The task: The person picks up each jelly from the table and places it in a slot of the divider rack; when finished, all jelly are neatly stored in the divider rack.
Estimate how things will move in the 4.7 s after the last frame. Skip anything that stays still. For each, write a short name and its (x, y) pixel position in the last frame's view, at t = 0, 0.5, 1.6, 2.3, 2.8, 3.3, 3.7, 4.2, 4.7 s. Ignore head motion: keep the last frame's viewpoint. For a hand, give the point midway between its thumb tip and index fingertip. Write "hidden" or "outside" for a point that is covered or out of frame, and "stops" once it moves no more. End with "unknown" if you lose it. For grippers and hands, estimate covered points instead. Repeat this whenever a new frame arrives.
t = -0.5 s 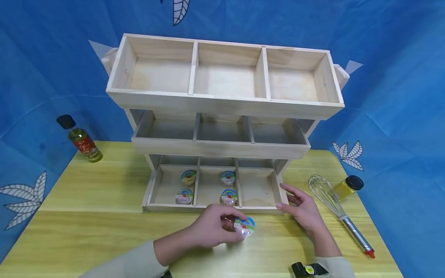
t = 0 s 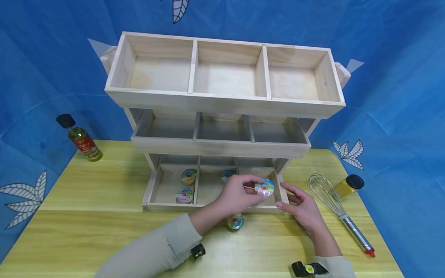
pink jelly cup: (264, 188) (267, 173) (267, 178) stops
left hand: (267, 190) (270, 174) (268, 178) (255, 181) (231, 213) (229, 223) (233, 235) (237, 230) (246, 227)

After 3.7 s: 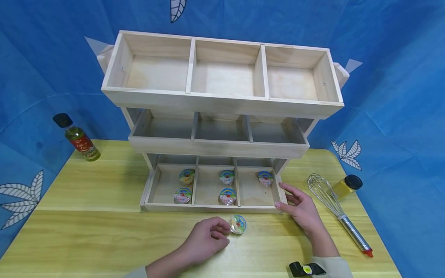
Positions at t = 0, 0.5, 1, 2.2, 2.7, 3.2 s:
yellow jelly cup: (237, 225) (239, 227) (239, 226) (263, 192) (268, 193) (267, 194)
left hand: (231, 235) (235, 230) (244, 228) (268, 193) (272, 191) (273, 194)

